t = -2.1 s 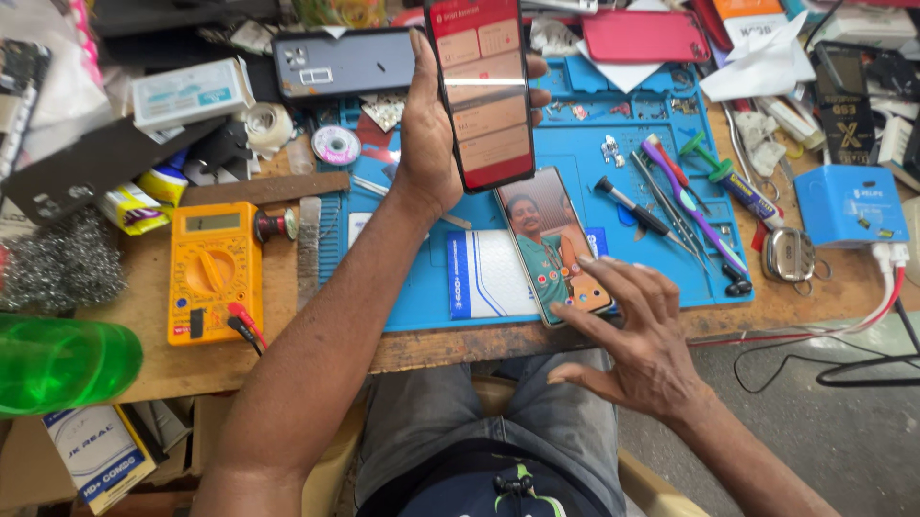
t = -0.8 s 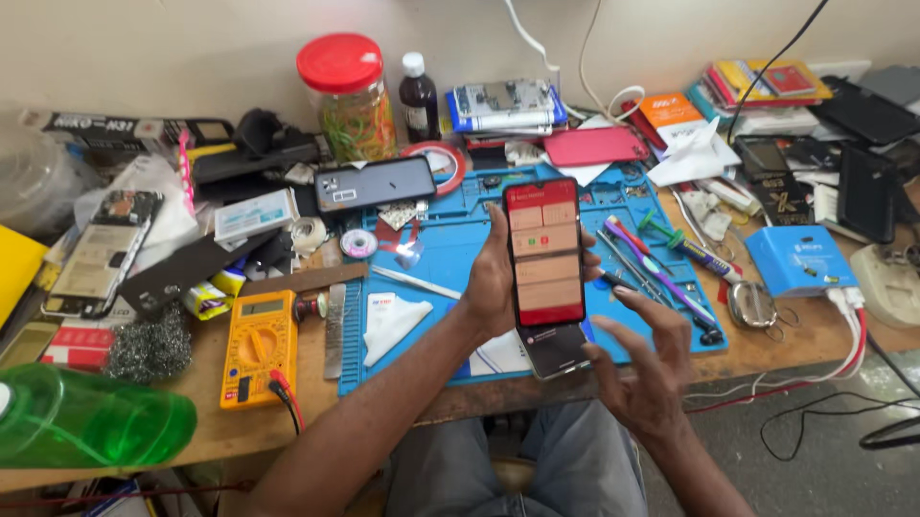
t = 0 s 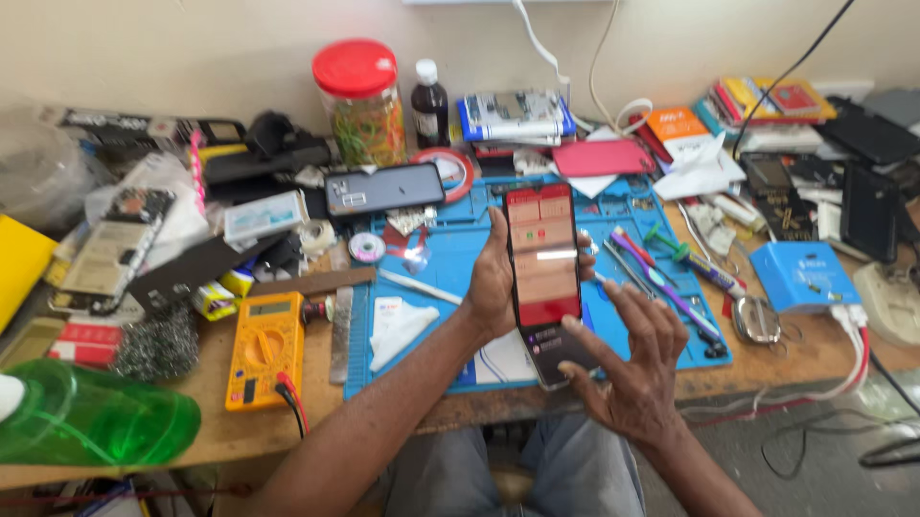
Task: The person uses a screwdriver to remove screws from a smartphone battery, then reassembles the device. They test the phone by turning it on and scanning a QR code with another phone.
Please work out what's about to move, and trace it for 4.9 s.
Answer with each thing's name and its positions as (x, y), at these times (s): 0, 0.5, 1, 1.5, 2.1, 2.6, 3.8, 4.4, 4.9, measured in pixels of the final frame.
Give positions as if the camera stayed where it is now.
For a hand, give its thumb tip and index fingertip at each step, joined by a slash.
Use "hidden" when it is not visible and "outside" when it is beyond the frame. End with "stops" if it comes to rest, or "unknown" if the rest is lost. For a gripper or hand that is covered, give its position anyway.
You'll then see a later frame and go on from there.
black smartphone with red screen: (543, 256) (540, 254) (542, 256) (555, 263) (498, 214) (415, 174) (433, 180) (495, 235) (494, 236)
silver-edged smartphone with dark screen: (553, 349) (553, 349) (553, 349) (553, 349) (553, 349) (553, 349) (544, 325) (545, 345) (547, 345)
left hand: (487, 207)/(574, 222) (483, 207)/(574, 227) (483, 209)/(570, 219) (490, 216)/(580, 219) (435, 190)/(525, 191) (344, 160)/(434, 148) (366, 167)/(446, 149) (462, 186)/(525, 214) (459, 184)/(523, 210)
right hand: (559, 361)/(566, 320) (554, 353)/(572, 300) (600, 309)/(594, 276) (615, 291)/(569, 279) (590, 356)/(583, 320) (579, 330)/(565, 289) (538, 370)/(561, 285) (529, 417)/(582, 347) (527, 436)/(580, 341)

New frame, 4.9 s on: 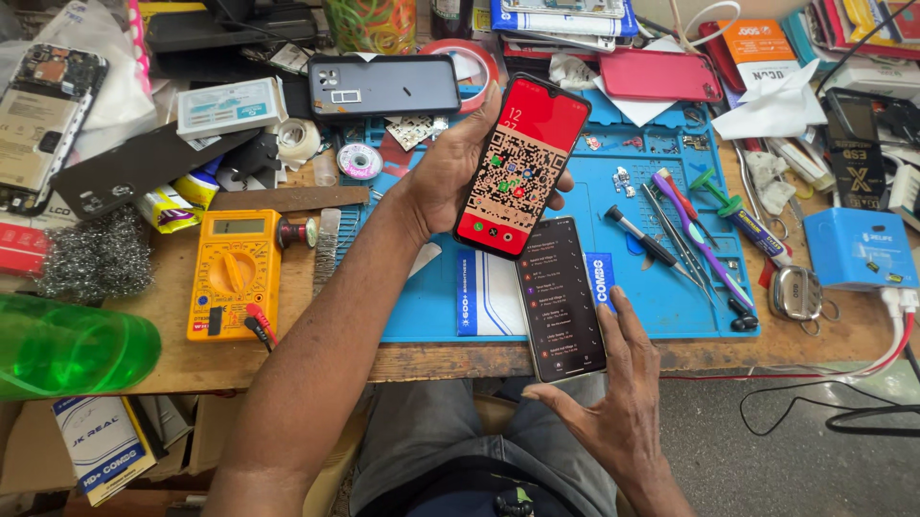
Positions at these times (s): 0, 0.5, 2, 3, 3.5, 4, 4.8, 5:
black smartphone with red screen: (522, 167) (511, 162) (518, 165) (521, 167) (519, 169) (504, 135) (529, 140) (536, 143)
left hand: (487, 90)/(563, 136) (474, 84)/(549, 127) (487, 94)/(553, 124) (493, 96)/(562, 136) (491, 100)/(556, 136) (448, 68)/(541, 97) (447, 70)/(569, 84) (457, 72)/(574, 73)
right hand: (527, 396)/(607, 305) (547, 359)/(559, 273) (560, 390)/(594, 319) (557, 386)/(595, 312) (557, 388)/(601, 316) (565, 399)/(629, 307) (597, 164)/(537, 165) (600, 161)/(533, 160)

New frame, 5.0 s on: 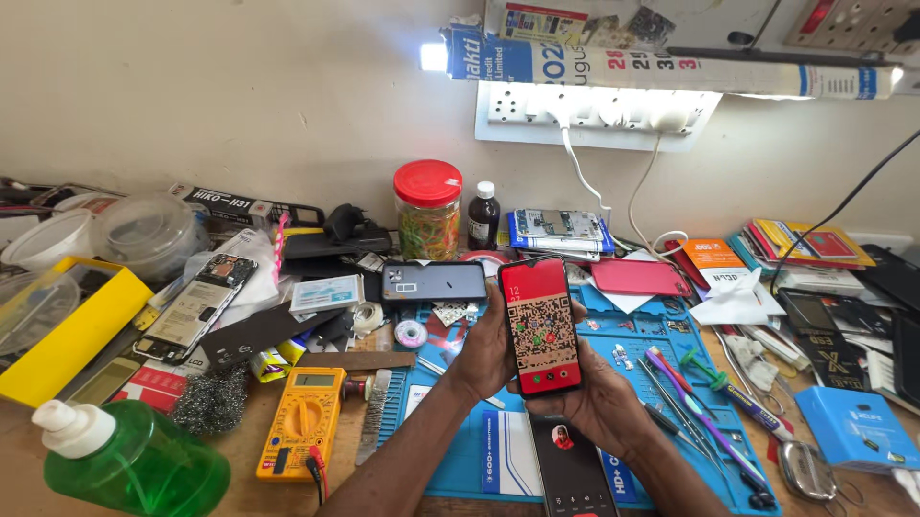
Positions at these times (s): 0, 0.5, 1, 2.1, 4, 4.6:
black smartphone with red screen: (540, 326) (560, 326) (565, 327) (651, 285) (640, 290) (636, 297)
left hand: (485, 283)/(561, 284) (517, 283)/(529, 262) (521, 284)/(537, 266) (519, 277)/(524, 259) outside outside/(590, 485)
right hand: (590, 340)/(541, 337) (603, 338)/(556, 329) (607, 342)/(560, 334) (695, 305)/(630, 296) (686, 302)/(622, 287) (684, 304)/(620, 288)

